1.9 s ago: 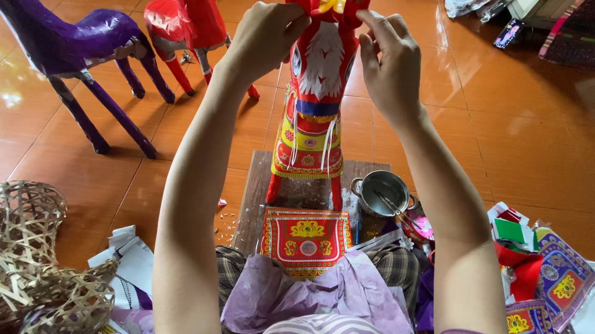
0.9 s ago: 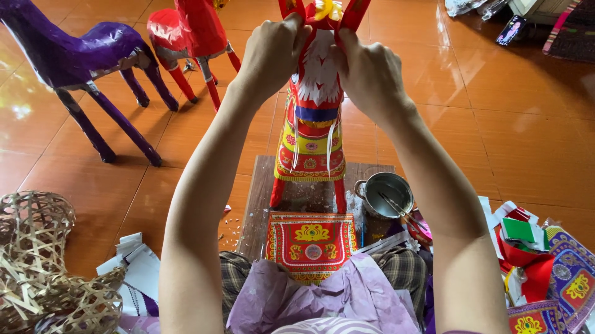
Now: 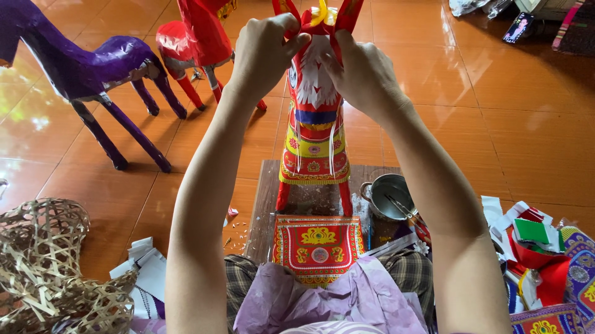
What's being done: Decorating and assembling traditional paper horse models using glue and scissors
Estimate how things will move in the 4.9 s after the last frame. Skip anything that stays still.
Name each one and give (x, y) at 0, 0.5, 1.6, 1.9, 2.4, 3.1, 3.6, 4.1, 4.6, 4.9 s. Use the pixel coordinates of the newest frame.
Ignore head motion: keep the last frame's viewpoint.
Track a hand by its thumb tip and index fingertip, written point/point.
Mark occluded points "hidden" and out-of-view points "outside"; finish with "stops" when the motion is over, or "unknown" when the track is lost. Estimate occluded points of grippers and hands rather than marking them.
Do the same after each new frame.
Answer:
pink paper flower: (436, 223) (436, 223) (436, 223) (436, 223) (436, 223) (423, 210) (449, 207) (327, 239) stops
thin glue brush: (402, 207) (402, 207) (402, 207) (402, 207) (402, 207) (402, 207) (402, 207) (402, 207) (404, 211) (382, 207)
left hand: (306, 37)/(296, 33) (328, 12)/(321, 11) (242, 91)/(246, 95) (297, 209)/(301, 205) (395, 299)/(401, 294) (394, 309)/(403, 302) (397, 280)/(403, 277) (322, 237)/(324, 232) stops
right hand: (324, 54)/(336, 44) (322, 47)/(332, 37) (397, 133)/(399, 113) (408, 205)/(415, 192) (475, 283)/(479, 277) (431, 211)/(430, 202) (441, 208)/(446, 210) (368, 212)/(360, 216) (401, 225)/(404, 208) (382, 229)/(384, 219)

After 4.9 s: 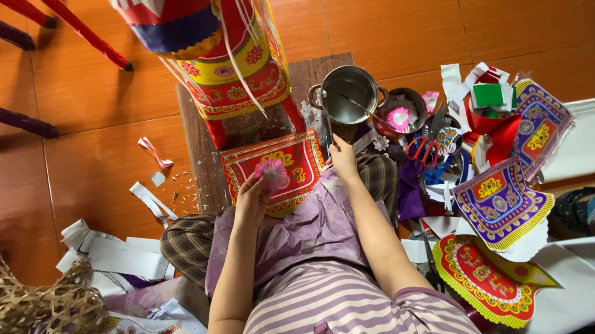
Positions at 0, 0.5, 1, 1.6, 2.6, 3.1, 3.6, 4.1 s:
pink paper flower: (271, 174) (262, 173) (248, 161) (258, 158) (260, 172) stops
thin glue brush: (328, 119) (326, 127) (288, 178) (298, 169) (356, 105) (351, 107) stops
left hand: (262, 178)/(263, 169) (252, 177)/(255, 166) (238, 168)/(240, 152) (244, 166)/(250, 155) (247, 176)/(252, 171) stops
right hand: (331, 146)/(332, 134) (333, 139)/(324, 139) (323, 202)/(311, 190) (323, 196)/(313, 184) (374, 137)/(372, 142) (367, 136)/(369, 139) (370, 136)/(371, 138) (375, 135)/(372, 137)

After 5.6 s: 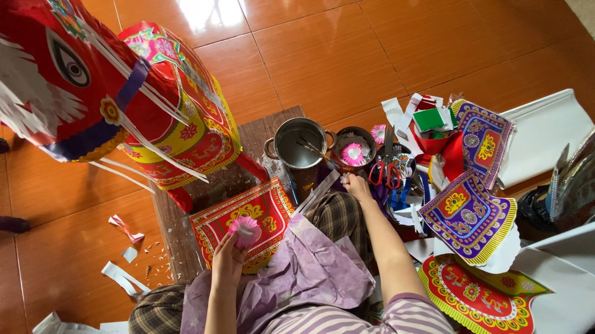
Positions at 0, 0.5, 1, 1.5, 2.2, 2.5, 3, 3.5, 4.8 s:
pink paper flower: (245, 231) (245, 231) (243, 230) (244, 231) (285, 230) (278, 235) (280, 236) (278, 233) (273, 235)
small silver-white paper flower: (344, 179) (345, 178) (344, 179) (344, 176) (288, 217) (282, 226) (282, 231) (279, 234) (352, 182)
left hand: (232, 235)/(239, 228) (233, 234)/(240, 227) (232, 233)/(238, 226) (232, 233)/(237, 228) (277, 235)/(285, 235) (270, 240)/(279, 238) (272, 234)/(278, 226) (271, 233)/(277, 225) (265, 234)/(269, 227)
right hand: (344, 185)/(348, 183) (349, 182)/(349, 180) (348, 180)/(347, 175) (345, 180)/(345, 177) (292, 222)/(291, 216) (284, 226)/(283, 222) (282, 235)/(284, 227) (283, 231)/(281, 228) (359, 186)/(358, 183)

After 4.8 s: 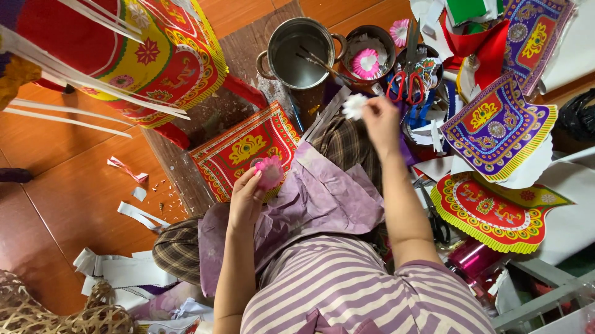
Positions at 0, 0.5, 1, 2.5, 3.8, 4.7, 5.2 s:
pink paper flower: (268, 173) (271, 165) (268, 155) (268, 152) (263, 157) (260, 161) (247, 157)
small silver-white paper flower: (354, 106) (369, 89) (341, 98) (269, 152) (264, 156) (261, 160) (247, 157)
left hand: (259, 173)/(263, 164) (256, 169)/(260, 165) (255, 160)/(259, 148) (271, 160)/(263, 148) (268, 164)/(253, 142) (249, 165)/(251, 154) (235, 163)/(239, 162)
right hand: (363, 108)/(362, 105) (375, 93)/(373, 87) (342, 106)/(344, 99) (265, 161)/(272, 151) (263, 168)/(267, 166) (275, 163)/(271, 155) (334, 65)/(336, 66)

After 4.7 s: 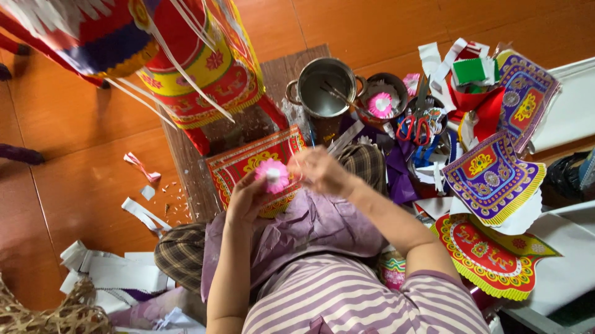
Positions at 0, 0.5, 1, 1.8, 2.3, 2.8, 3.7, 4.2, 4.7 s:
pink paper flower: (271, 175) (261, 169) (267, 168) (260, 168) (258, 161) (249, 161) (254, 158) stops
thin glue brush: (344, 98) (339, 92) (316, 118) (313, 116) (304, 141) (282, 174) (287, 182) (294, 166) (332, 108)
small silver-white paper flower: (272, 174) (261, 169) (267, 167) hidden hidden hidden hidden hidden hidden
left hand: (262, 177)/(264, 168) (250, 174)/(253, 173) (251, 174)/(255, 171) (251, 175)/(253, 166) (245, 171)/(249, 161) (236, 169)/(239, 157) (239, 168)/(246, 157) (241, 164)/(247, 155) (242, 164)/(249, 154)
right hand: (289, 176)/(286, 168) (347, 99)/(349, 99) (326, 143)/(327, 130) (326, 129)/(317, 132) (321, 160)/(320, 153) (319, 188)/(312, 178) (321, 191)/(310, 187) (321, 177)/(312, 171) (343, 129)/(345, 109)

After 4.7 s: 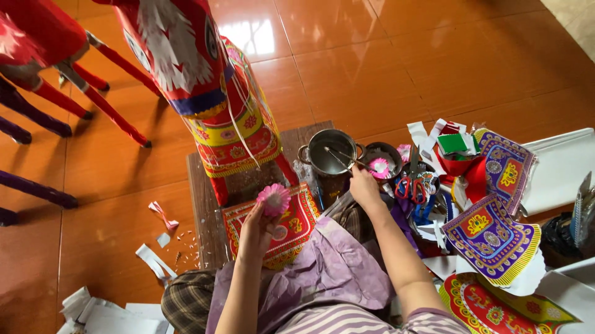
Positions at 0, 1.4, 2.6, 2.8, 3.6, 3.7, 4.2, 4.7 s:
pink paper flower: (273, 199) (219, 152) outside outside outside outside (161, 7) (193, 28)
small silver-white paper flower: hidden hidden outside outside outside outside (165, 15) hidden
left hand: (261, 205)/(267, 197) (206, 161)/(205, 144) outside outside outside (143, 3)/outside (122, 60)/(115, 36) (227, 194)/(217, 177)
right hand: (351, 179)/(352, 162) (221, 171)/(197, 116) outside outside outside outside (250, 59)/(242, 58) (280, 173)/(277, 152)

